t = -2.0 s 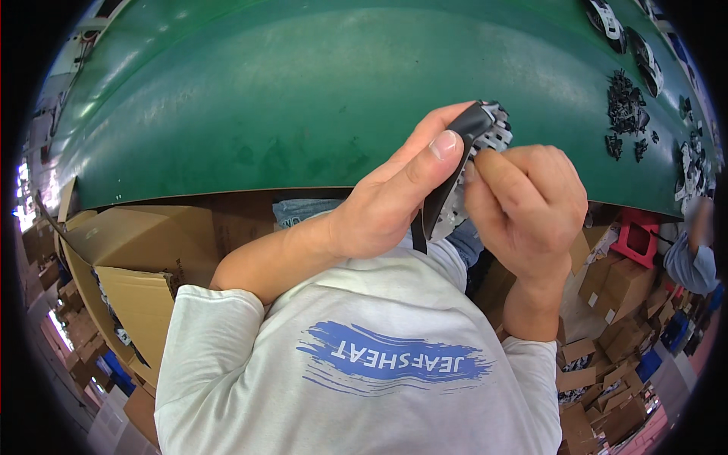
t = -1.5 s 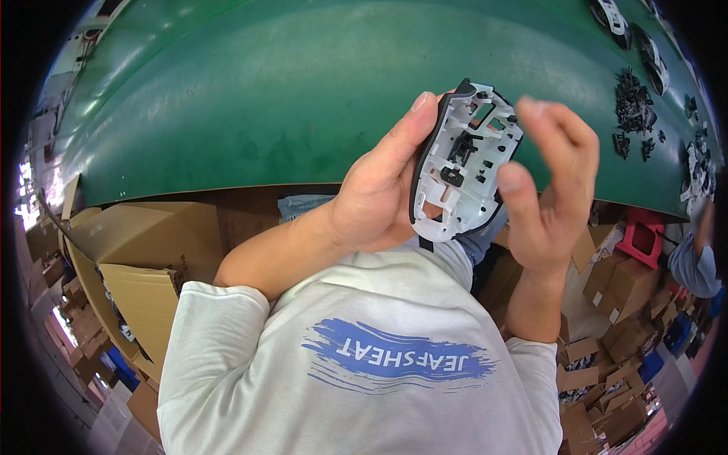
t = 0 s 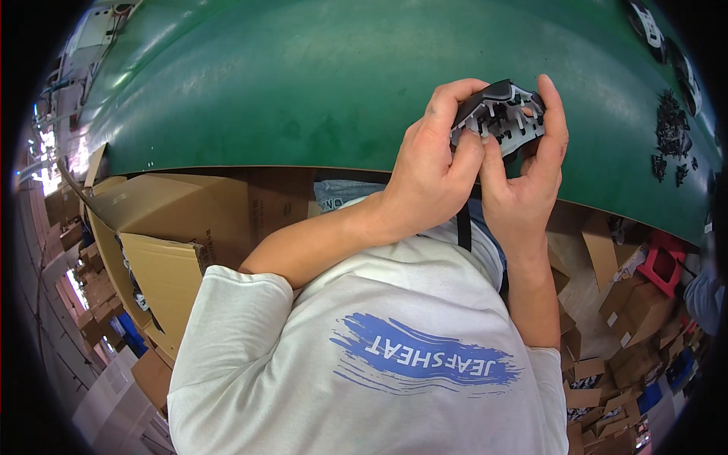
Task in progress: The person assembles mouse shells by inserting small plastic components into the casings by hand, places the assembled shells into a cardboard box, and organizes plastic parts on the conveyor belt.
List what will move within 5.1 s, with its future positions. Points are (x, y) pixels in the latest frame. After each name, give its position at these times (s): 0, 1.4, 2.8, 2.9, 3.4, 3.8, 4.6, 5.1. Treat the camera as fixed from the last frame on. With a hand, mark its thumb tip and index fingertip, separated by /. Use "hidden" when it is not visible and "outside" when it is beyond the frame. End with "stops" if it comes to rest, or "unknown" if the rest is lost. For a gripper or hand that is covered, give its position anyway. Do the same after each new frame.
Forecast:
black and white mouse shell: (498, 117) (286, 69) hidden hidden hidden hidden hidden hidden
small black plastic insert: (496, 121) (276, 54) hidden hidden hidden hidden hidden hidden
bunch of small black plastic parts: hidden hidden hidden hidden hidden hidden (650, 84) (653, 60)
pile of small black plastic parts: (672, 129) (672, 129) (672, 129) (672, 129) (672, 129) (677, 115) (678, 107) (680, 124)
left hand: (471, 130)/(478, 88) (205, 80)/(265, 13) (313, 66)/(310, 23) (422, 51)/(436, 13) (624, 101)/(642, 73) (651, 115)/(672, 62) (653, 81)/(657, 72) (654, 59)/(653, 58)
right hand: (494, 134)/(540, 83) (638, 129)/(646, 120) (580, 68)/(588, 55) (582, 100)/(591, 89) (656, 163)/(670, 158) (666, 146)/(685, 141) (645, 102)/(673, 93) (658, 124)/(686, 122)

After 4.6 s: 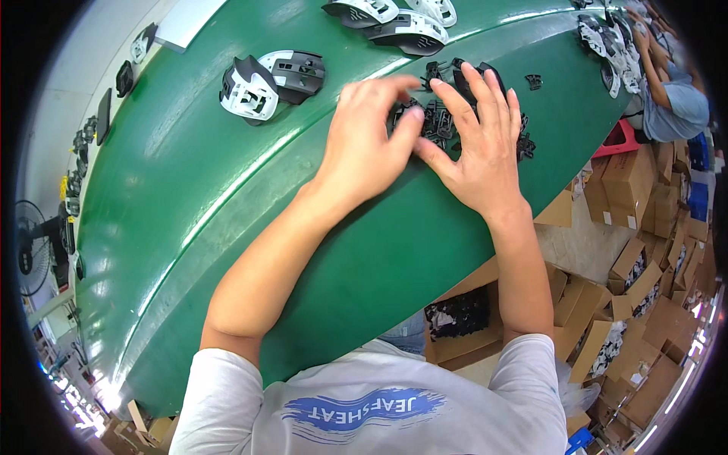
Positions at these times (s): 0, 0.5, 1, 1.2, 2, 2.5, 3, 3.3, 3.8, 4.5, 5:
bunch of small black plastic parts: (405, 114) (387, 76) (424, 90) (429, 76) (402, 75) (360, 198) (343, 211) (358, 208) (382, 204) (375, 204) (375, 203)
pile of small black plastic parts: (441, 121) (470, 122) (477, 124) (476, 128) (488, 135) (528, 154) (504, 143) (504, 143) (496, 128) (519, 106) (555, 93)
curved black plastic cover: (483, 77) (491, 81) (491, 81) (491, 81) (491, 81) (491, 81) (491, 81) (491, 81) (497, 84) (513, 67) (558, 62)
left hand: (404, 108)/(404, 82) (385, 78)/(388, 70) (435, 78)/(413, 59) (426, 64)/(411, 57) (397, 80)/(406, 65) (347, 199)/(351, 179) (330, 193)/(332, 148) (405, 160)/(429, 132) (386, 227)/(386, 183) (379, 212)/(377, 193) (375, 205)/(379, 192)
right hand: (417, 141)/(438, 82) (455, 134)/(485, 87) (467, 123)/(475, 113) (483, 116)/(488, 111) (490, 124)/(496, 120) (407, 136)/(426, 115) (431, 168)/(436, 150) (464, 157)/(470, 141) (474, 140)/(486, 112) (503, 100)/(516, 69) (420, 98)/(427, 55)

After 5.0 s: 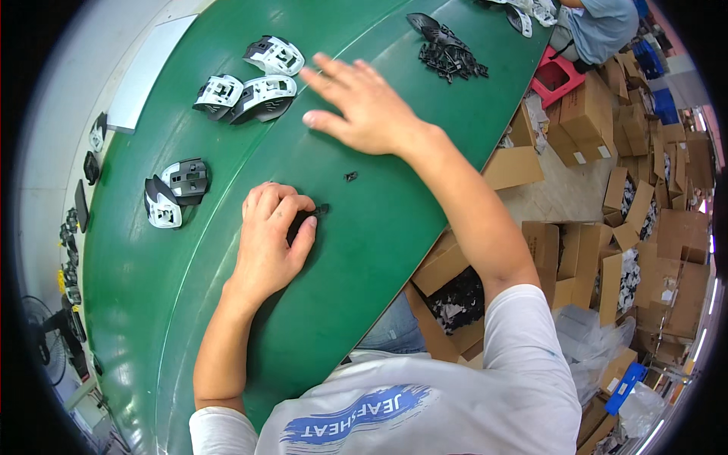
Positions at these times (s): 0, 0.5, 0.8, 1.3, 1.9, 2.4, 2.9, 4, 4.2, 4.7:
bunch of small black plastic parts: (305, 218) (267, 253) (281, 237) (282, 261) (291, 258) (293, 250) (297, 251) (290, 243) (310, 235) (325, 228)
left hand: (306, 220)/(305, 207) (266, 255)/(252, 230) (284, 240)/(269, 199) (298, 278)/(268, 218) (314, 281)/(298, 234) (316, 275)/(299, 226) (316, 267)/(300, 223) (308, 244)/(258, 204) (329, 227)/(275, 180) (331, 233)/(326, 214)
right hand: (320, 114)/(315, 74) (282, 234)/(273, 223) (406, 111)/(404, 103) (480, 62)/(484, 60) (477, 49)/(477, 47) (416, 130)/(414, 117) (463, 70)/(464, 54) (413, 121)/(416, 87) (353, 164)/(355, 120) (427, 130)/(422, 107)

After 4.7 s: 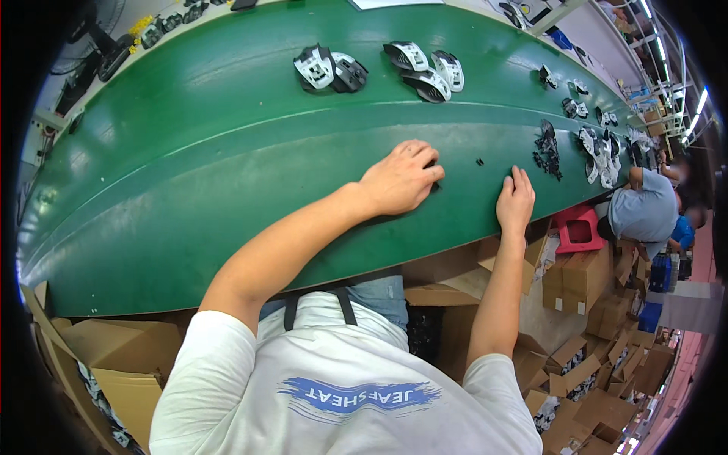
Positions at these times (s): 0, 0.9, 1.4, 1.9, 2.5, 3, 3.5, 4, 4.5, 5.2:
black and white mouse shell: (314, 67) (265, 83) (248, 221) (280, 232) (304, 246) (305, 256) (312, 234) (312, 233) (307, 225) (318, 222)
small black plastic insert: hidden hidden (343, 217) (342, 222) (297, 251) (293, 253) (300, 232) (307, 230) (302, 227) (313, 228)
bunch of small black plastic parts: (433, 174) (403, 178) stops
left hand: (424, 184)/(431, 170) (273, 78)/(251, 62) (217, 217)/(246, 188) (236, 229)/(277, 184) (263, 253)/(296, 199) (269, 258)/(296, 205) (268, 243)/(294, 194) (299, 258)/(290, 213) (295, 246)/(289, 214) (301, 243)/(291, 217)
right hand: (507, 177)/(511, 163) (442, 197)/(443, 187) (360, 216)/(352, 201) (351, 219)/(348, 210) (309, 248)/(310, 246) (309, 254)/(303, 240) (324, 242)/(330, 190) (327, 249)/(330, 196) (318, 252)/(323, 193) (319, 240)/(331, 191)

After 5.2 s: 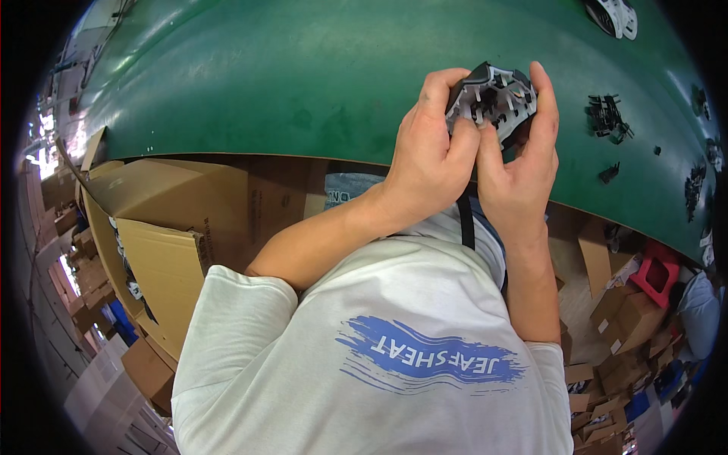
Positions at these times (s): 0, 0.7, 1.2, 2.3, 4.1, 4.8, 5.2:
black and white mouse shell: (491, 105) (86, 227) hidden hidden hidden hidden hidden
black and white mouse shell: outside outside outside outside (468, 114) (487, 132) (496, 140)
small black plastic insert: (610, 173) (624, 167) hidden (548, 135) (471, 112) (496, 127) (498, 129)
left hand: (466, 118)/(466, 80) (94, 246)/(73, 221) (78, 219)/(64, 210) outside (415, 86)/(465, 54) (453, 113)/(480, 73) (444, 100)/(487, 81)
right hand: (488, 125)/(530, 75) (613, 156)/(622, 157) (610, 154)/(613, 142) (545, 143)/(565, 119) (486, 115)/(514, 94) (498, 131)/(520, 139) (530, 133)/(554, 99)

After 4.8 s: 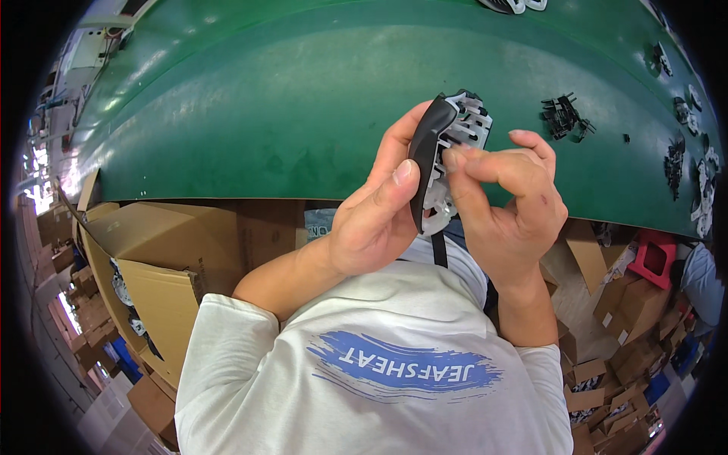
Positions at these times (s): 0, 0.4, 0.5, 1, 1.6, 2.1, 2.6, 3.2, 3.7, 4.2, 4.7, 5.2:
black and white mouse shell: (444, 159) (457, 164) (457, 169) (458, 149) (455, 140) (457, 136) (288, 138) (102, 253) hidden hidden hidden hidden
black and white mouse shell: outside outside outside outside outside outside outside outside outside outside (430, 98) (450, 139)
small black plastic insert: (442, 157) (450, 156) (453, 159) (447, 144) (445, 146) (451, 142) (263, 141) hidden hidden hidden hidden hidden
small black plastic insert: hidden hidden hidden hidden hidden hidden hidden hidden (579, 146) (572, 176) (449, 106) (453, 138)
left hand: (400, 152)/(432, 104) (397, 137)/(442, 110) (391, 137)/(449, 112) (426, 171)/(436, 125) (415, 162)/(419, 120) (422, 158)/(428, 120) (260, 176)/(245, 120) (89, 269)/(91, 273) (132, 17)/outside outside (364, 67)/(444, 48) (412, 142)/(442, 85)
right hand: (451, 158)/(468, 164) (482, 155)/(502, 118) (485, 153)/(498, 107) (474, 158)/(500, 113) (440, 162)/(480, 106) (448, 155)/(482, 105) (533, 152)/(556, 101) (578, 107)/(580, 97) (582, 150)/(586, 141) (574, 181)/(583, 173) (465, 129)/(498, 95) (459, 135)/(482, 140)

